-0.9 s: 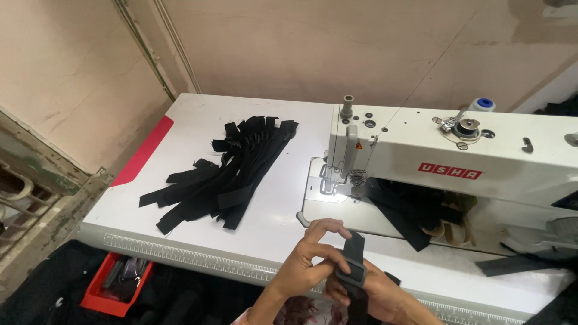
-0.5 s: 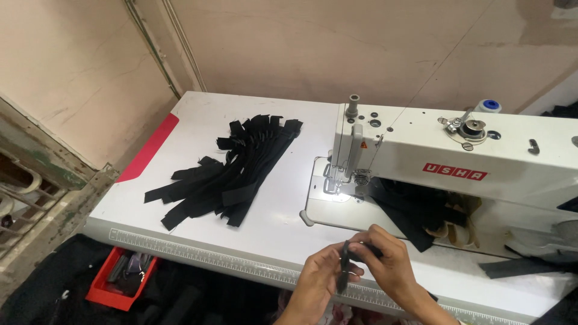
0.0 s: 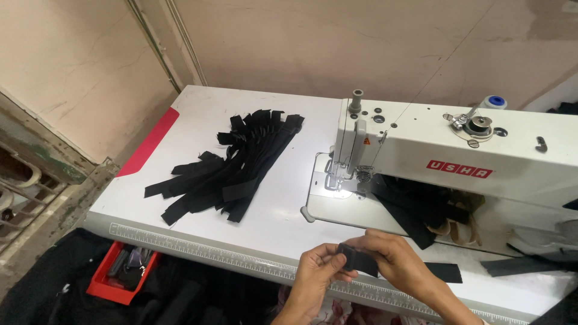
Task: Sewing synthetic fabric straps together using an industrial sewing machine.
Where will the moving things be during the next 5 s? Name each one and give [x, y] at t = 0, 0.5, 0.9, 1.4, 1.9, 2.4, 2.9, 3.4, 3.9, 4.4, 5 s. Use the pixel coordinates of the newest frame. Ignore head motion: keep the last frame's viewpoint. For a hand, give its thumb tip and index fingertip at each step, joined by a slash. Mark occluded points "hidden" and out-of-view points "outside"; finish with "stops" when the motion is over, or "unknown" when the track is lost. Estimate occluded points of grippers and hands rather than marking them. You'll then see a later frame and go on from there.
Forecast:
black strap with buckle: [363, 260] [363, 258] [368, 249] [380, 243] [384, 239] [383, 242] [367, 237] [346, 201] stops
left hand: [345, 255]/[349, 254] [343, 253]/[350, 252] [341, 250]/[347, 250] [347, 257]/[355, 253] [352, 260]/[357, 255] [348, 259]/[349, 254] [342, 230]/[344, 228] [332, 199]/[327, 184] [334, 206]/[343, 198] [335, 199]/[336, 194] [335, 203]/[338, 193]
right hand: [367, 254]/[349, 241] [368, 253]/[354, 239] [383, 242]/[384, 228] [370, 262]/[363, 256] [370, 270]/[368, 261] [366, 268]/[365, 260] [357, 234]/[358, 228] [344, 198]/[346, 194] [355, 209]/[352, 200] [349, 208]/[346, 201] [348, 203]/[348, 197]

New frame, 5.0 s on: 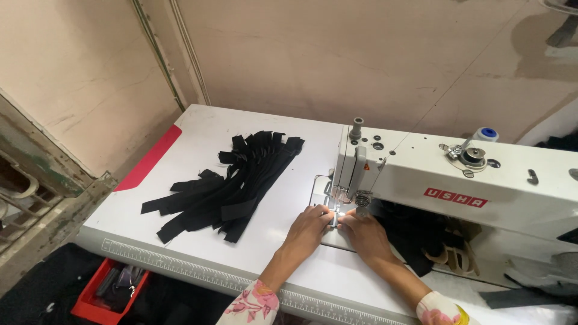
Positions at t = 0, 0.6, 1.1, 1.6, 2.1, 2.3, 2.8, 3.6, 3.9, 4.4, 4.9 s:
black strap with buckle: [340, 221] [345, 220] [395, 232] hidden hidden hidden hidden hidden hidden hidden hidden
black strap with buckle: hidden hidden hidden hidden hidden hidden [229, 166] [378, 322] [370, 318] [376, 314] [374, 310]
left hand: [330, 226]/[333, 216] [333, 225]/[337, 214] [336, 220]/[340, 204] [325, 214]/[334, 200] [327, 215]/[332, 202] [317, 196]/[317, 178] [233, 165]/[226, 166] [367, 319]/outside outside [349, 310]/[358, 319] [365, 306]/[367, 308]
right hand: [342, 226]/[342, 220] [343, 224]/[347, 221] [370, 248]/[370, 237] outside [443, 295]/[455, 274] [446, 286]/[444, 277] [435, 278]/[432, 271] [380, 300]/[365, 293] [362, 320]/[347, 299] [369, 316]/[354, 286] [376, 303]/[373, 292]

